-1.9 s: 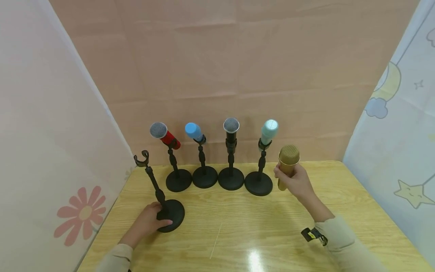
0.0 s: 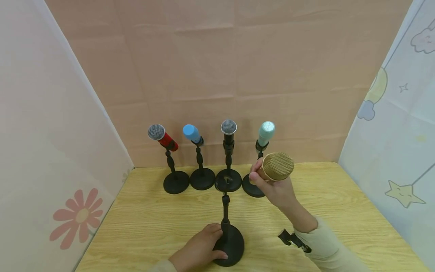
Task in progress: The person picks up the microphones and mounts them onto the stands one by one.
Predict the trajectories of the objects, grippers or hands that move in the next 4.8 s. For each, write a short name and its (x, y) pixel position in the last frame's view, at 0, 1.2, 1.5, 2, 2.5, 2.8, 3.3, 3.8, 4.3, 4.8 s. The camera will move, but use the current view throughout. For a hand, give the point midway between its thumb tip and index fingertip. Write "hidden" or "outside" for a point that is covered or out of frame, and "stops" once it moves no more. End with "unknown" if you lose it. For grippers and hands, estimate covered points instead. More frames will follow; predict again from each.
gold microphone: (273, 168) (249, 174) (249, 172) (247, 184) (247, 184) (248, 182) (247, 182) (247, 182) (247, 182) (246, 197)
black microphone stand: (226, 221) (242, 221) (242, 222) (241, 221) (241, 221) (241, 220) (242, 221) (242, 221) (242, 221) (241, 225)
left hand: (228, 250) (243, 248) (242, 247) (242, 246) (242, 246) (242, 246) (243, 245) (235, 227) (249, 228) (249, 228)
right hand: (256, 175) (234, 171) (231, 175) (232, 179) (231, 184) (240, 180) (252, 201) (246, 228) (242, 244) (243, 246)

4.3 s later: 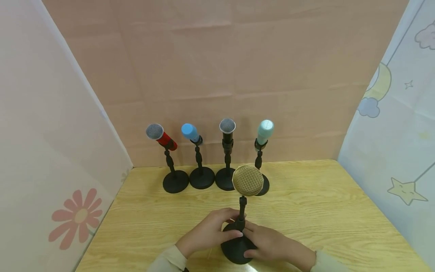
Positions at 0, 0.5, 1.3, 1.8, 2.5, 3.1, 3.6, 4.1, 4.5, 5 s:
gold microphone: (247, 181) (246, 196) (246, 201) (246, 201) (251, 200) (267, 188) (277, 182) (288, 173) (297, 167) (303, 158)
black microphone stand: (241, 220) (240, 224) (241, 225) (240, 226) (244, 224) (258, 213) (266, 208) (276, 201) (283, 195) (290, 186)
left hand: (248, 227) (249, 227) (251, 226) (250, 230) (245, 244) (257, 234) (265, 229) (276, 223) (282, 217) (288, 210)
right hand: (242, 243) (243, 245) (243, 245) (244, 245) (249, 248) (260, 236) (268, 232) (277, 225) (282, 218) (289, 209)

